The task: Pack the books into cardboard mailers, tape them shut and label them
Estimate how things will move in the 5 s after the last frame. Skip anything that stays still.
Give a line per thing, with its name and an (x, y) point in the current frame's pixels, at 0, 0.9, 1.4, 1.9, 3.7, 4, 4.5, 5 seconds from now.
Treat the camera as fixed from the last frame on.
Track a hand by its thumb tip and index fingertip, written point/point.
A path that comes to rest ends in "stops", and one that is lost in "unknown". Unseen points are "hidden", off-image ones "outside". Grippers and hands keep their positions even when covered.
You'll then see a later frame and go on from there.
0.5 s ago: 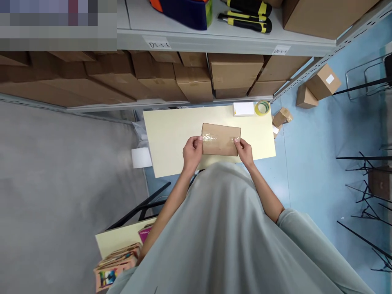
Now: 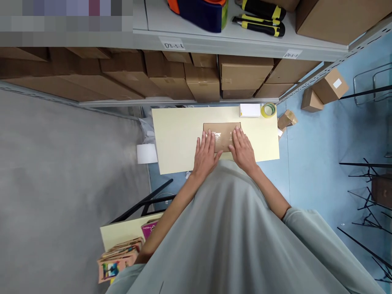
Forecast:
left hand: (222, 150)/(214, 132) (223, 150)/(223, 137) (222, 149)/(221, 136) (223, 152)/(219, 135) (202, 126)/(204, 124) (207, 141)/(204, 134) (224, 151)/(216, 133) (223, 153)/(215, 135)
right hand: (230, 145)/(232, 128) (227, 149)/(227, 134) (227, 149)/(228, 134) (226, 151)/(228, 135) (234, 127)/(232, 128) (237, 141)/(235, 135) (226, 148)/(229, 131) (226, 149)/(227, 133)

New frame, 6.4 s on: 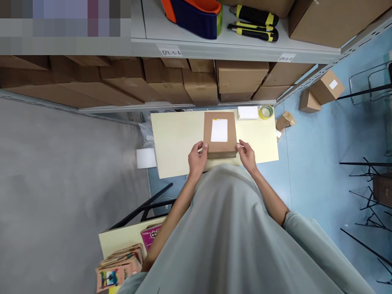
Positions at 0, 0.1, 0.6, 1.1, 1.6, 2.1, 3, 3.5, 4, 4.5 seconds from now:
brown cardboard mailer box: (220, 134) (220, 136) (219, 139) (221, 148) (222, 146) stops
left hand: (205, 144)/(204, 141) (207, 148)/(206, 145) (202, 160)/(201, 160) (213, 159)/(208, 153) (204, 149)/(201, 147) (206, 156)/(201, 151) (225, 132)/(219, 122) (239, 120)/(237, 105) (241, 120)/(238, 109) (243, 106)/(243, 109)
right hand: (237, 145)/(236, 140) (234, 150)/(234, 147) (231, 125)/(232, 118) (240, 151)/(240, 148) (242, 141)/(242, 148) (243, 152)/(242, 150) (253, 130)/(252, 125) (251, 118)/(248, 118) (251, 118)/(247, 118) (246, 116)/(247, 114)

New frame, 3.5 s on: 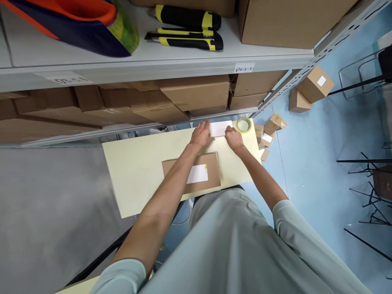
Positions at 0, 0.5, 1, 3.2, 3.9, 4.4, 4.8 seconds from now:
white shipping label with yellow mark: (220, 128) (220, 128) (221, 129) (246, 137) (239, 168) (202, 189) (201, 197)
left hand: (215, 138)/(211, 121) (217, 139)/(213, 126) (215, 125)/(215, 127) (229, 132)/(233, 125) (233, 176)/(234, 166) (195, 202)/(201, 192) (173, 217)/(182, 201)
right hand: (228, 135)/(225, 135) (228, 135)/(225, 134) (221, 134)/(223, 130) (256, 141)/(254, 143) (245, 180)/(242, 180) (208, 199)/(208, 184) (209, 191)/(212, 188)

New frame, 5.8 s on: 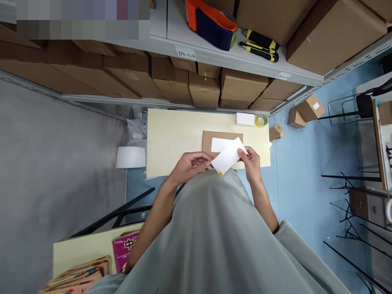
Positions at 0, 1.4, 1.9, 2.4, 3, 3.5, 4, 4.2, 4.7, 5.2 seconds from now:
white shipping label with yellow mark: (229, 156) (215, 161) (223, 156) (215, 152) (216, 149) (208, 151) (218, 155) (220, 156) (220, 159) (216, 160)
white label backing paper: hidden (191, 157) (117, 125) hidden hidden hidden hidden hidden hidden hidden
left hand: (215, 163)/(211, 165) (178, 152)/(177, 154) (119, 126)/(120, 127) unknown
right hand: (238, 148)/(237, 150) (230, 161)/(230, 163) (225, 161)/(226, 163) (221, 156)/(223, 161) (224, 147)/(225, 150) (223, 151)/(225, 153) (225, 156)/(226, 159) (227, 156)/(229, 160) (225, 159)/(228, 163) (229, 158)/(228, 157)

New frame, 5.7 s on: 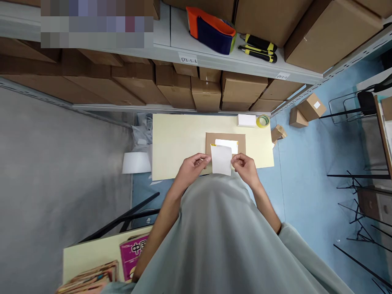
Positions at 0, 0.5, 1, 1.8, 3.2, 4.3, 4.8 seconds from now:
left hand: (213, 158)/(211, 161) (213, 155)/(210, 153) (212, 156)/(209, 152) (211, 156)/(208, 157) (210, 160)/(208, 162) (216, 163)/(212, 166) (214, 165)/(214, 167)

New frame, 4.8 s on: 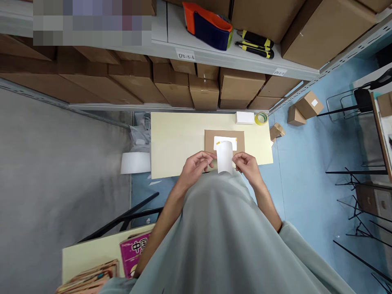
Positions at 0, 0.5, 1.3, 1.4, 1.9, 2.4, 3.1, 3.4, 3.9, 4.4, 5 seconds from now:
left hand: (213, 159)/(213, 162) (211, 162)/(211, 162) (209, 161)/(208, 159) (209, 160)/(208, 159) (209, 160)/(209, 159) (208, 159)/(207, 158) (208, 155)/(204, 159) (204, 154)/(205, 143) (209, 149)/(210, 149) (217, 151)/(212, 154) (222, 150)/(217, 155)
right hand: (232, 159)/(233, 161) (231, 160)/(233, 163) (230, 161)/(231, 163) (230, 161)/(231, 163) (230, 161)/(231, 163) (231, 161)/(232, 163) (232, 159)/(232, 161) (231, 158)/(231, 159) (231, 155)/(231, 157) (232, 151)/(232, 154) (232, 149)/(233, 152)

